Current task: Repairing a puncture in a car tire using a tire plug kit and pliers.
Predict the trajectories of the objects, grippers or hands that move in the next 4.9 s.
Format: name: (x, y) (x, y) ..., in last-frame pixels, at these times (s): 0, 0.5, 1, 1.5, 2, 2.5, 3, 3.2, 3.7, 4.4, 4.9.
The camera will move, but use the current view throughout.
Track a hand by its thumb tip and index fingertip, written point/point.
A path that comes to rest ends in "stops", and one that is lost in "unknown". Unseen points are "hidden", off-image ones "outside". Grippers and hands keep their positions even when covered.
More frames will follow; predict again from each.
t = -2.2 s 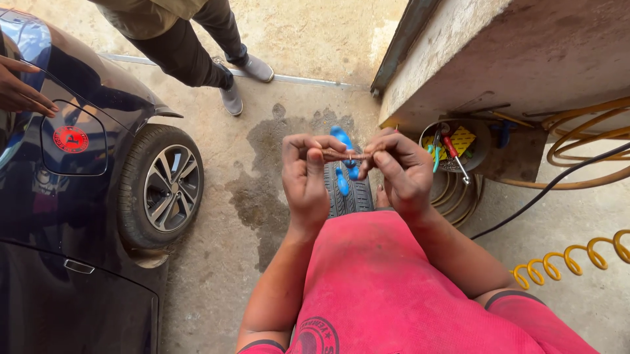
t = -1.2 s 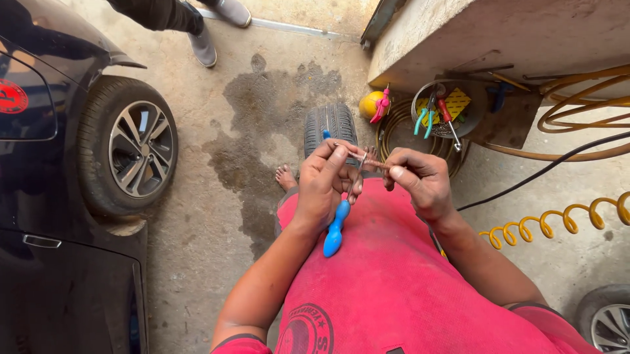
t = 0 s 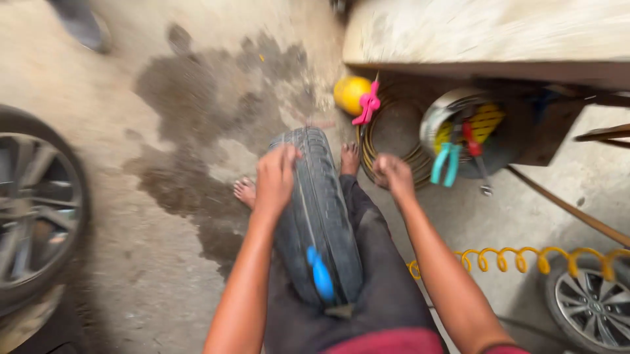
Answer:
blue T-handle plug insertion needle: (280, 153) (294, 67) (288, 71) (289, 69) (286, 70) (286, 70) (286, 71) (286, 72) (287, 74) (250, 149) (255, 168)
blue T-handle reamer: (320, 273) (320, 273) (320, 273) (320, 273) (320, 273) (320, 273) (320, 273) (320, 273) (320, 273) (320, 273) (326, 223)
yellow spray bottle with pink pump: (356, 96) (352, 54) (347, 62) (347, 61) (345, 62) (342, 63) (336, 58) (334, 56) (347, 65) (337, 79) (337, 79)
brown tire plug strip: (313, 124) (331, 46) hidden hidden hidden hidden hidden hidden hidden (285, 113) (278, 135)
left hand: (289, 151)/(293, 155) (312, 65)/(309, 68) (309, 63)/(306, 64) (311, 64)/(306, 62) (310, 63)/(306, 62) (310, 63)/(306, 62) (310, 64)/(305, 64) (310, 65)/(305, 64) (307, 64)/(305, 65) (276, 141)/(270, 138) (271, 159)/(265, 156)
right hand: (382, 159)/(379, 158) (372, 70)/(367, 72) (363, 76)/(362, 84) (364, 69)/(363, 80) (364, 67)/(363, 80) (361, 67)/(361, 79) (356, 63)/(356, 76) (354, 60)/(354, 74) (366, 66)/(366, 76) (332, 160)/(337, 154) (307, 221)/(319, 230)

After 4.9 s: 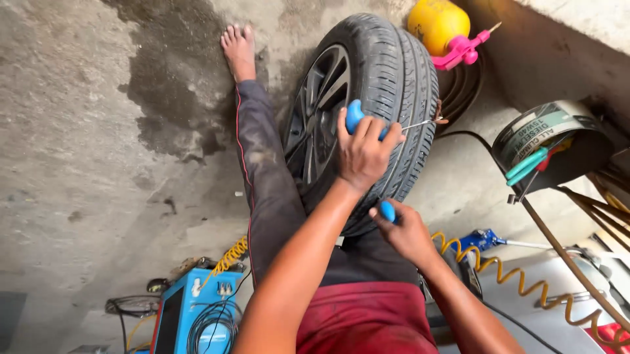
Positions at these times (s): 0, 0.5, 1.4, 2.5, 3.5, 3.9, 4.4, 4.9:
car tire on alloy wheel: (362, 110) (362, 110) (362, 110) (362, 110) (362, 110) (362, 110) (346, 119) (337, 117)
blue T-handle plug insertion needle: (366, 125) (365, 114) (412, 251) (461, 253) (398, 223) (391, 223) (381, 215) (361, 217)
blue T-handle reamer: (387, 210) outside (554, 118) stops
brown tire plug strip: (439, 118) (427, 112) (398, 191) (423, 191) (363, 189) (362, 187) (365, 189) (347, 188)
left hand: (401, 133)/(394, 124) (393, 127)/(390, 122) (400, 225)/(408, 233) (443, 217)/(443, 216) (378, 205)/(385, 204) (375, 203)/(382, 200) (367, 196)/(381, 194) (354, 205)/(361, 193)
right hand: (375, 204)/(384, 219) (485, 340)/(486, 318) (435, 264)/(442, 233) (461, 274)/(484, 248) (381, 221)/(381, 213) (372, 220)/(377, 210) (365, 213)/(373, 199) (359, 216)/(358, 196)

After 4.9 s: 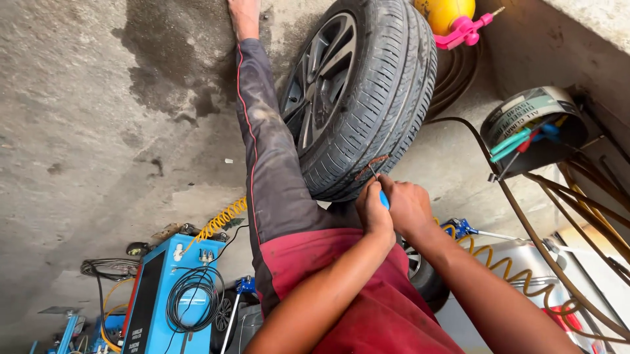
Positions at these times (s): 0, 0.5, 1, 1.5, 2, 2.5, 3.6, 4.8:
car tire on alloy wheel: (359, 96) (362, 93) (362, 91) (362, 82) (363, 83) (361, 85) (355, 83) (336, 72)
blue T-handle plug insertion needle: (382, 196) (377, 197) (368, 197) (359, 193) (359, 192) (356, 189) (354, 185) (340, 172)
brown tire plug strip: (371, 166) (368, 167) (365, 169) (363, 167) (362, 169) (359, 168) (360, 164) (347, 156)
left hand: (376, 183)/(383, 173) (369, 182)/(375, 172) (363, 182)/(369, 175) (349, 178)/(363, 178) (352, 181)/(362, 184) (343, 176)/(360, 181) (350, 177)/(357, 178) (336, 165)/(327, 174)
right hand: (381, 194)/(381, 175) (377, 190)/(374, 169) (371, 191)/(371, 175) (363, 187)/(367, 184) (362, 196)/(364, 187) (359, 197)/(362, 193) (355, 192)/(359, 189) (349, 179)/(346, 179)

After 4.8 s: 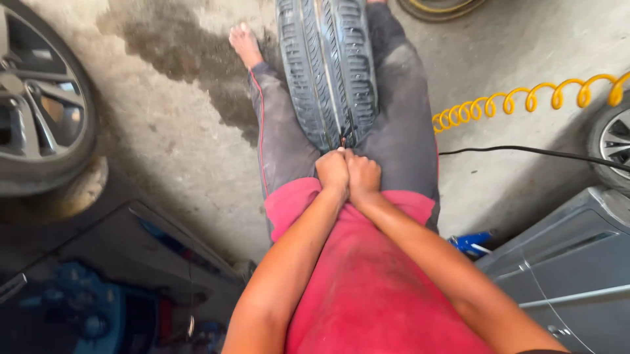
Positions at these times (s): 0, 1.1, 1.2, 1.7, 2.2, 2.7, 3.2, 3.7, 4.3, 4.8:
car tire on alloy wheel: (328, 67) (303, 94) (300, 87) (294, 88) (297, 95) (306, 87) (309, 82) (314, 67) (326, 73) (336, 83)
blue T-handle plug insertion needle: (345, 157) (347, 202) (347, 195) (355, 160) (363, 159) (366, 185) (352, 174) (351, 169) (343, 173) (341, 177)
brown tire plug strip: (344, 141) (334, 159) (335, 153) (338, 157) (339, 158) (345, 154) (346, 154) (343, 156) (339, 159) (339, 163)
left hand: (342, 153)/(343, 164) (325, 125)/(327, 93) (324, 125)/(328, 93) (321, 130)/(317, 101) (375, 171)/(389, 173) (367, 181)/(365, 173) (338, 169)/(358, 167) (344, 168)/(354, 162) (331, 167)/(343, 164) (333, 172)/(343, 169)
right hand: (348, 162)/(350, 162) (353, 193)/(339, 170) (356, 191)/(342, 167) (340, 164)/(349, 168) (342, 154)/(362, 151) (355, 173)/(360, 167) (352, 176)/(359, 172) (355, 176)/(359, 170) (348, 178)/(352, 171) (346, 181)/(350, 176)

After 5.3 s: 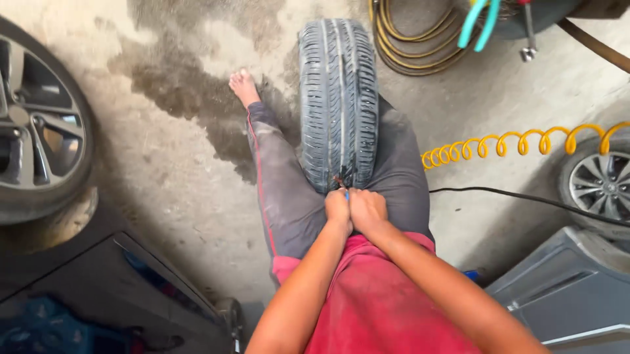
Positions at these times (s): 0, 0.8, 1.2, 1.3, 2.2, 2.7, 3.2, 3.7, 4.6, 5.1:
car tire on alloy wheel: (339, 104) (344, 96) (341, 94) (342, 94) (349, 98) (350, 100) (347, 83) (352, 81) (369, 98) (366, 84)
blue T-handle plug insertion needle: (348, 197) (346, 197) (342, 195) (340, 196) (337, 194) (334, 195) (321, 187) (316, 179) (339, 187) (334, 181)
brown tire plug strip: (341, 182) (344, 183) (340, 182) (339, 182) (336, 181) (334, 181) hidden hidden (341, 170) (339, 167)
left hand: (344, 189)/(350, 190) (341, 191)/(348, 192) (338, 189)/(346, 191) (340, 189)/(346, 194) (335, 187)/(343, 190) (334, 186)/(340, 190) (309, 187)/(307, 191) (308, 168)/(309, 177) (340, 181)/(346, 187) (335, 172)/(339, 177)
right hand: (351, 197)/(354, 199) (349, 201)/(352, 197) (345, 202)/(348, 198) (344, 202)/(347, 198) (341, 202)/(342, 201) (339, 200)/(338, 201) (330, 188)/(328, 192) (330, 180)/(327, 183) (344, 195)/(346, 193) (339, 188)/(340, 186)

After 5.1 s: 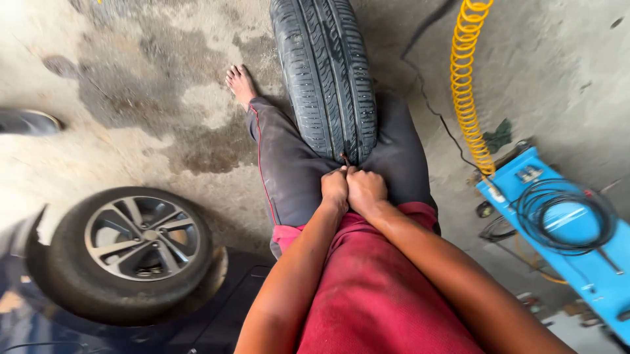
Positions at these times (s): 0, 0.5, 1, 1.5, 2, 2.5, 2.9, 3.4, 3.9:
car tire on alloy wheel: (325, 77) (315, 76) (315, 81) (311, 75) (306, 75) (341, 67) (329, 105) (326, 117) (322, 117)
blue T-handle plug insertion needle: (348, 173) (338, 172) (336, 173) (331, 168) (347, 166) (367, 164) (373, 187) (374, 193) (366, 180)
brown tire plug strip: (345, 159) (336, 158) (333, 159) (328, 156) (338, 153) (350, 150) (352, 170) (357, 170) (344, 177)
left hand: (344, 165)/(353, 166) (335, 164)/(341, 166) (332, 165)/(335, 172) (322, 170)/(320, 175) (326, 161)/(323, 167) (340, 151)/(340, 157) (336, 169)/(332, 136) (345, 161)/(342, 133) (345, 162)/(340, 134)
right hand: (353, 178)/(356, 175) (342, 179)/(346, 177) (339, 176)/(343, 177) (335, 175)/(340, 174) (332, 181)/(337, 179) (356, 158)/(361, 169) (376, 195)/(369, 158) (377, 207)/(372, 174) (362, 186)/(368, 160)

